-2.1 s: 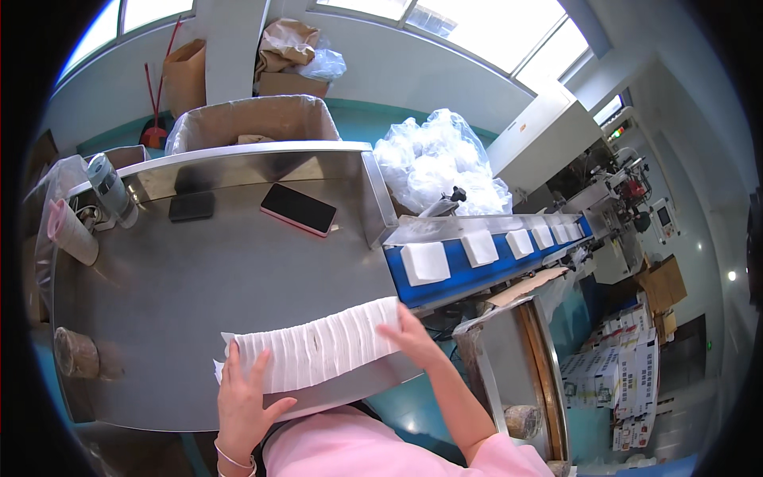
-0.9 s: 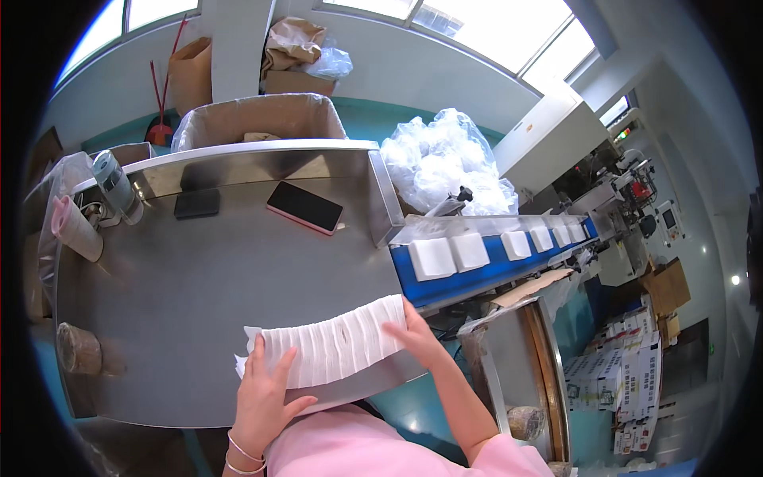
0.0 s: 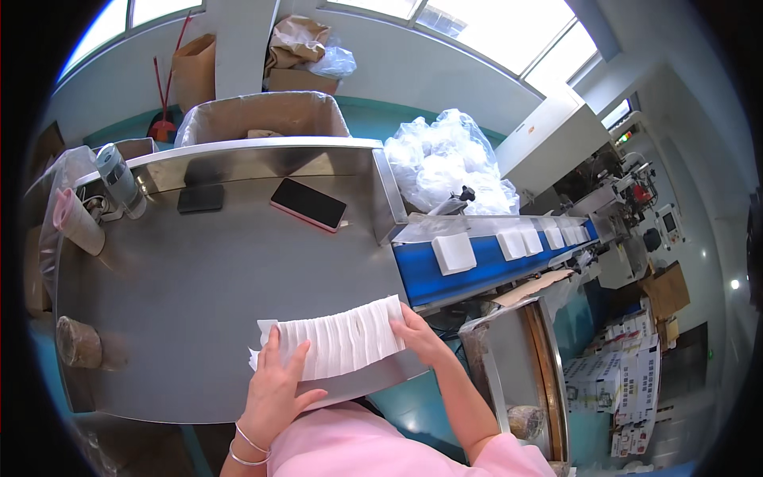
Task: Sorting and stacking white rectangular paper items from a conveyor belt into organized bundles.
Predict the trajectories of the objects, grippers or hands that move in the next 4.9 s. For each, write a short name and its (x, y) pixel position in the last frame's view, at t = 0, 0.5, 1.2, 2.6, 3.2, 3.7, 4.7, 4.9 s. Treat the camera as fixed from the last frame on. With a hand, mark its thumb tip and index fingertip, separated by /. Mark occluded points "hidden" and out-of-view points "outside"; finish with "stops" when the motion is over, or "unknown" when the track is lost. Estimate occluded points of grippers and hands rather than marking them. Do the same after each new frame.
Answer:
row of folded white napkins: (334, 342) (337, 342) (340, 338) (342, 325) (377, 326) (369, 329) (369, 315) (368, 320)
loose white napkin: hidden hidden hidden hidden hidden (424, 270) (479, 269) (432, 327)
left hand: (326, 395)/(309, 346) (331, 395)/(316, 345) (347, 377)/(353, 326) (359, 365)/(370, 317) (362, 363)/(386, 321) (364, 366)/(376, 323) (366, 350)/(381, 311) (373, 356)/(386, 316)
right hand: (396, 317)/(389, 306) (390, 319)/(383, 311) (387, 315)/(378, 308) (363, 318)/(364, 307) (376, 323)/(381, 313) (464, 275)/(466, 272) (489, 271)/(485, 277) (445, 309)/(445, 317)

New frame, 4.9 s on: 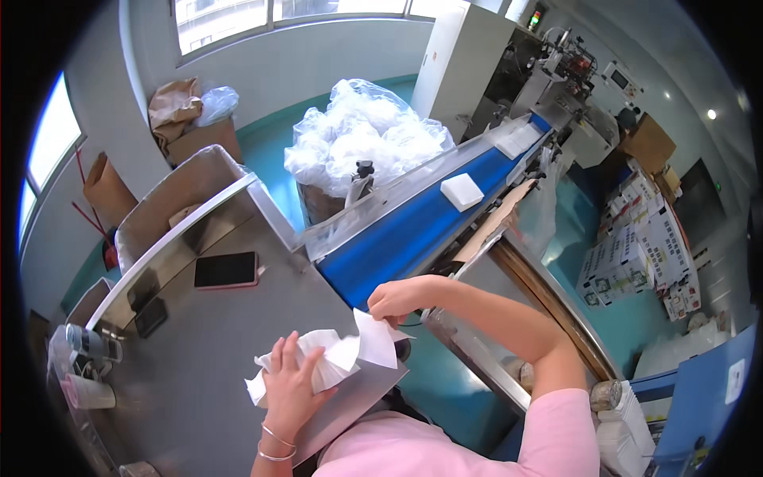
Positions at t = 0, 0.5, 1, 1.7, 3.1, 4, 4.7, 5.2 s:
row of folded white napkins: (310, 364) (300, 390) (298, 382) (298, 357) (309, 356) (305, 360) (311, 353) (301, 358)
loose white napkin: (377, 340) (366, 366) hidden hidden hidden hidden hidden hidden
left hand: (335, 393)/(322, 354) (331, 416)/(320, 380) (337, 404)/(325, 366) (333, 382)/(318, 336) (343, 382)/(331, 339) (347, 377)/(327, 334) (349, 373)/(319, 330) (336, 381)/(278, 337)
right hand: (379, 317)/(386, 323) (362, 349)/(372, 353) (339, 329)/(333, 335) (341, 319)/(326, 321) (334, 329)/(325, 324) (355, 304)/(358, 293) (344, 319)/(343, 310) (357, 308)/(349, 302)

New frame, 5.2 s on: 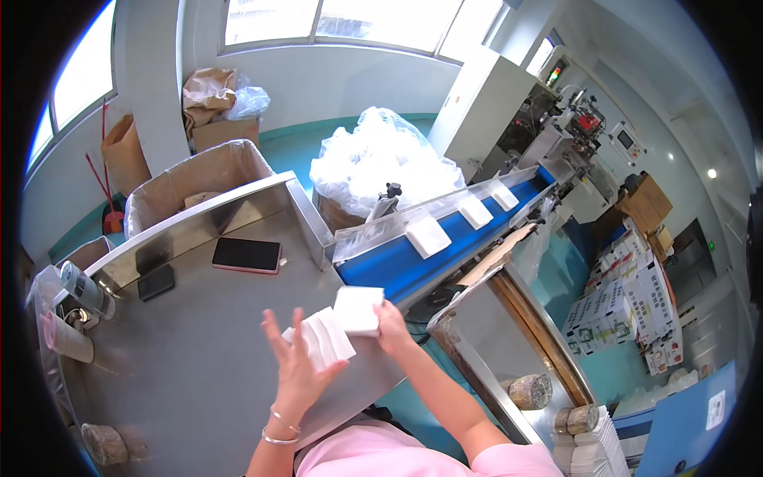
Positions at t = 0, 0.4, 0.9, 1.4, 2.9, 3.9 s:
small white napkin bundle: (359, 310) (391, 259) (391, 259) (391, 259) hidden hidden
small white napkin bundle: hidden hidden (348, 313) (410, 246) hidden hidden
left hand: (347, 367)/(304, 313) (328, 368)/(270, 328) (350, 371)/(337, 325) (352, 367)/(336, 322) (301, 341)/(301, 339) (327, 362)/(317, 354)
right hand: (371, 307)/(363, 302) (326, 334)/(339, 305) (361, 313)/(355, 306) (342, 326)/(333, 319) (330, 354)/(333, 329) (343, 360)/(351, 328)

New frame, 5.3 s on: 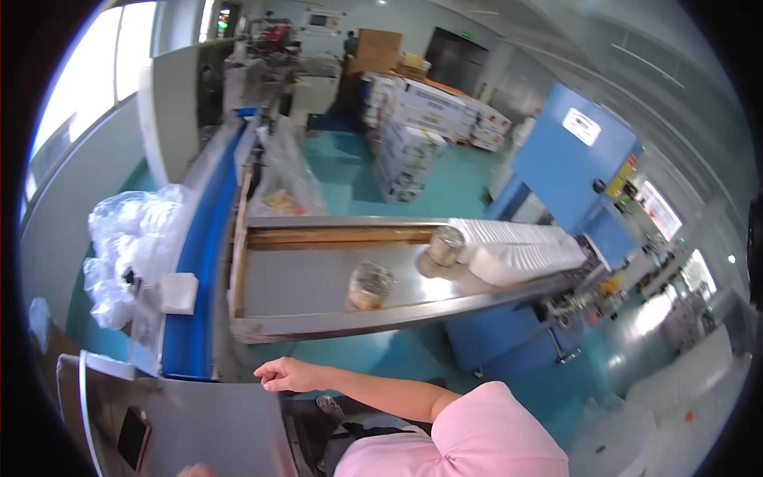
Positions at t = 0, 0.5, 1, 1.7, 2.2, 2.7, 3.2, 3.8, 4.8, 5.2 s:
tape-wrapped round weight: (370, 286) (370, 286) (370, 286) (455, 280) (469, 279) (440, 284) (441, 288) (472, 282) (476, 269) (477, 269)
long row of folded white napkins: (525, 261) (525, 261) (541, 253) (535, 252) (534, 254) (525, 261) (519, 269) (524, 257) (545, 254) (538, 261)
right hand: (269, 388)/(259, 377) (420, 307)/(411, 294) (484, 266)/(494, 255) (498, 292)/(500, 283) (501, 292)/(508, 291) (510, 291)/(509, 281) (510, 294)/(512, 282) (505, 291)/(510, 276) (547, 267)/(548, 269) (546, 268)/(547, 268)

